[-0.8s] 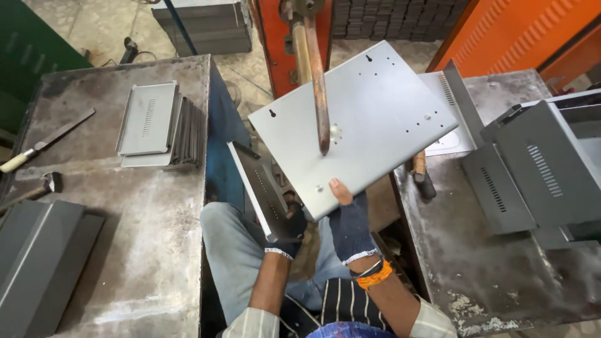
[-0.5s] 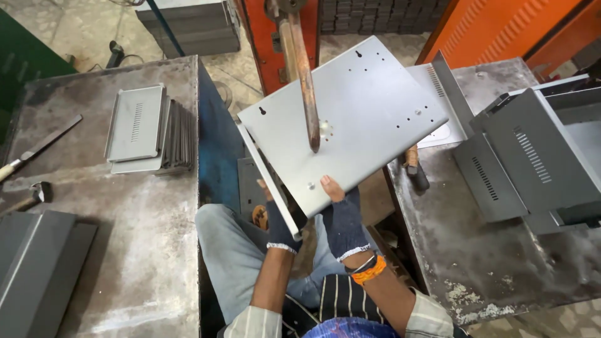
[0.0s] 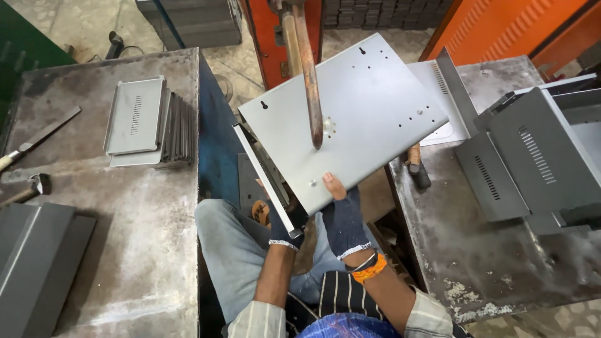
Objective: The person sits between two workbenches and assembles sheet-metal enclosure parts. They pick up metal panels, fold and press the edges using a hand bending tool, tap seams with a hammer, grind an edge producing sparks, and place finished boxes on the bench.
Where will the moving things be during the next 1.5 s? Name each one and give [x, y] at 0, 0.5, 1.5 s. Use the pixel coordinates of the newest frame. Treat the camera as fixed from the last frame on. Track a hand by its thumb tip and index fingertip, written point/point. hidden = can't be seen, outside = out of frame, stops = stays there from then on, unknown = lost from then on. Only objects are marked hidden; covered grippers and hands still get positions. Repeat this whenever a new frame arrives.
large grey sheet-metal enclosure body: [344, 117] [344, 118] [351, 83]
small vented metal side panel: [269, 178] [272, 172] [274, 123]
left hand: [267, 185]/[289, 173] [261, 172]/[287, 167] [315, 176]/[275, 133]
right hand: [330, 193]/[328, 176] [332, 205]/[325, 181] [336, 133]/[331, 132]

